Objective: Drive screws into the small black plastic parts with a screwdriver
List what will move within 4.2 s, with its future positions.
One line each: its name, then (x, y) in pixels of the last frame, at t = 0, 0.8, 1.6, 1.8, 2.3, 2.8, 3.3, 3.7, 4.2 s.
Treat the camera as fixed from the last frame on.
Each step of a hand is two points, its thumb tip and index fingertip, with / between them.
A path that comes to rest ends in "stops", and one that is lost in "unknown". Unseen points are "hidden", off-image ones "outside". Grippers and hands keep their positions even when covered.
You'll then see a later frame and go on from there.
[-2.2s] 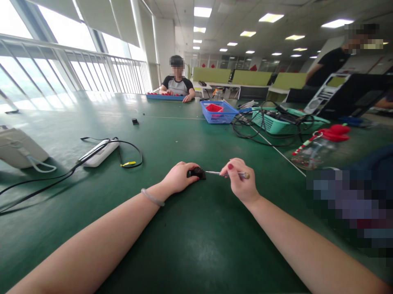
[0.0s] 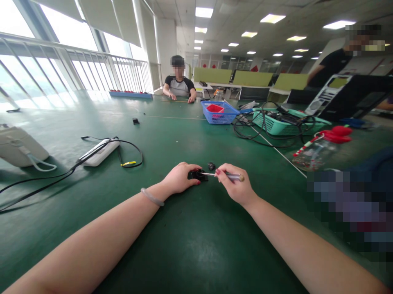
silver screwdriver: (223, 176) (232, 163) (236, 163) (237, 162) (232, 164) (230, 166) stops
black plastic base block: (200, 176) (196, 170) (195, 171) (191, 178) (180, 201) (102, 193) stops
black plastic rectangular frame: (194, 173) (195, 167) hidden hidden hidden (110, 181) stops
small black plastic insert: (212, 166) (212, 166) (212, 166) (187, 167) (131, 170) (82, 172) (76, 181) (85, 180) hidden
left hand: (199, 182)/(202, 169) (194, 171)/(200, 164) (203, 172)/(204, 160) (215, 184)/(216, 169) (179, 202)/(185, 205) (88, 178)/(91, 164) (74, 177)/(82, 171) (96, 183)/(93, 168) (101, 194)/(110, 183)
right hand: (215, 172)/(216, 179) (228, 158)/(227, 164) (234, 155)/(230, 162) (235, 154)/(232, 162) (231, 156)/(228, 164) (228, 158)/(225, 167) stops

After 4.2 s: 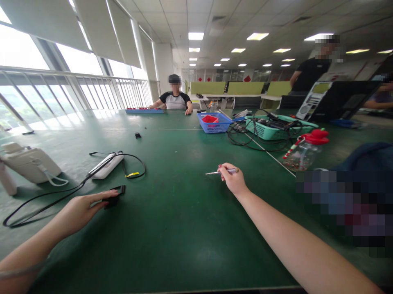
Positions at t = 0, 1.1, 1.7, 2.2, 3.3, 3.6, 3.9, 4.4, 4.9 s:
silver screwdriver: (222, 171) (222, 172) (221, 172) (222, 172) (212, 179) (209, 189) (207, 190) (205, 193) (202, 195)
black plastic base block: (112, 201) (112, 201) (116, 199) (116, 200) (191, 181) stops
black plastic rectangular frame: (118, 190) (106, 183) (117, 195) (117, 197) (189, 179) stops
left hand: (110, 203)/(117, 193) (109, 187)/(112, 178) (111, 200)/(122, 188) (111, 204)/(122, 191) (190, 183)/(197, 177) (192, 185)/(197, 173) (194, 185)/(198, 176) stops
right hand: (219, 165)/(218, 173) (219, 166)/(218, 174) (219, 166)/(218, 174) (218, 167)/(218, 174) (207, 180)/(206, 182) (201, 189)/(204, 191) (199, 191)/(201, 193) (198, 194)/(200, 195) (193, 195)/(199, 195)

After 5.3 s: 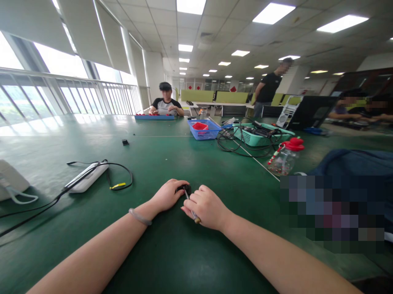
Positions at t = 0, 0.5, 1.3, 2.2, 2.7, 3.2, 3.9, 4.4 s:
silver screwdriver: (192, 207) (194, 204) (194, 207) (197, 200) (195, 203) (195, 205) (191, 209) (192, 201)
right hand: (184, 207)/(190, 208) (186, 206)/(191, 206) (185, 208)/(190, 208) (189, 198)/(193, 203) (187, 202)/(191, 205) (186, 207)/(191, 207) (186, 221)/(187, 210) (187, 205)/(186, 201)

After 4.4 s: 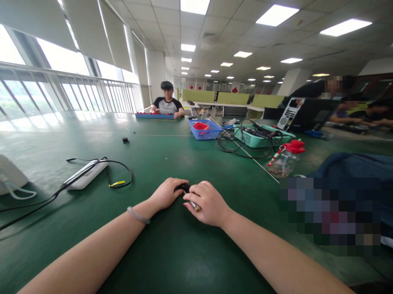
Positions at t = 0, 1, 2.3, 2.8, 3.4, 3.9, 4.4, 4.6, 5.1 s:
right hand: (186, 205)/(185, 200) (189, 207)/(183, 206) (189, 203)/(185, 203) (191, 200)/(185, 202) (189, 201)/(185, 201) (193, 201)/(185, 204) (190, 201)/(187, 201) (188, 206)/(184, 207) (186, 208)/(181, 207)

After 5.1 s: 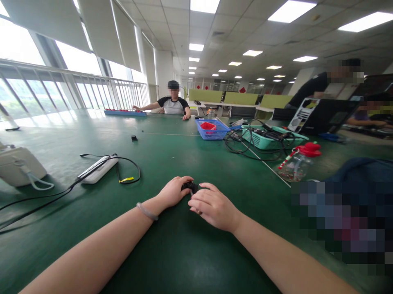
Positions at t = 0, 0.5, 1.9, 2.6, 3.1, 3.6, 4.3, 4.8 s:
silver screwdriver: (196, 203) (197, 202) (207, 187) (210, 181) (211, 182) (204, 194) (211, 182) (205, 190)
small black plastic insert: hidden hidden (194, 187) (194, 187) (204, 183) (214, 179) stops
right hand: (194, 208)/(190, 206) (196, 206)/(192, 206) (206, 190)/(204, 189) (211, 177)/(213, 179) (209, 180)/(210, 183) (200, 193)/(200, 194) (210, 178)/(212, 182) (203, 190)/(203, 192)

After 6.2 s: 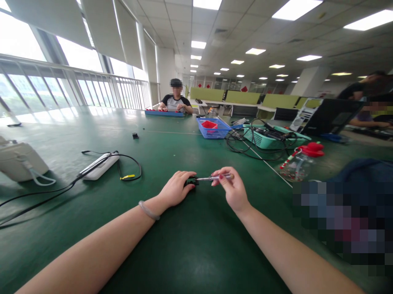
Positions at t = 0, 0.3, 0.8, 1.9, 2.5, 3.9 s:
silver screwdriver: (214, 177) (234, 171) (226, 176) (229, 174) (226, 177) (223, 180)
black plastic base block: (191, 184) (192, 188) (192, 188) (189, 186) (195, 192) (109, 198)
black plastic rectangular frame: (191, 179) (186, 176) (184, 182) hidden hidden (91, 208)
small black plastic insert: (214, 179) (214, 179) (210, 183) (202, 184) (201, 195) (100, 186)
left hand: (193, 185)/(196, 174) (184, 178)/(190, 171) (185, 182)/(191, 179) (195, 193)/(197, 177) (204, 200)/(205, 191) (107, 179)/(110, 180)
right hand: (219, 175)/(219, 176) (240, 164)/(241, 166) (233, 166)/(234, 169) (233, 167)/(233, 169) (231, 166)/(232, 170) (226, 169)/(228, 172)

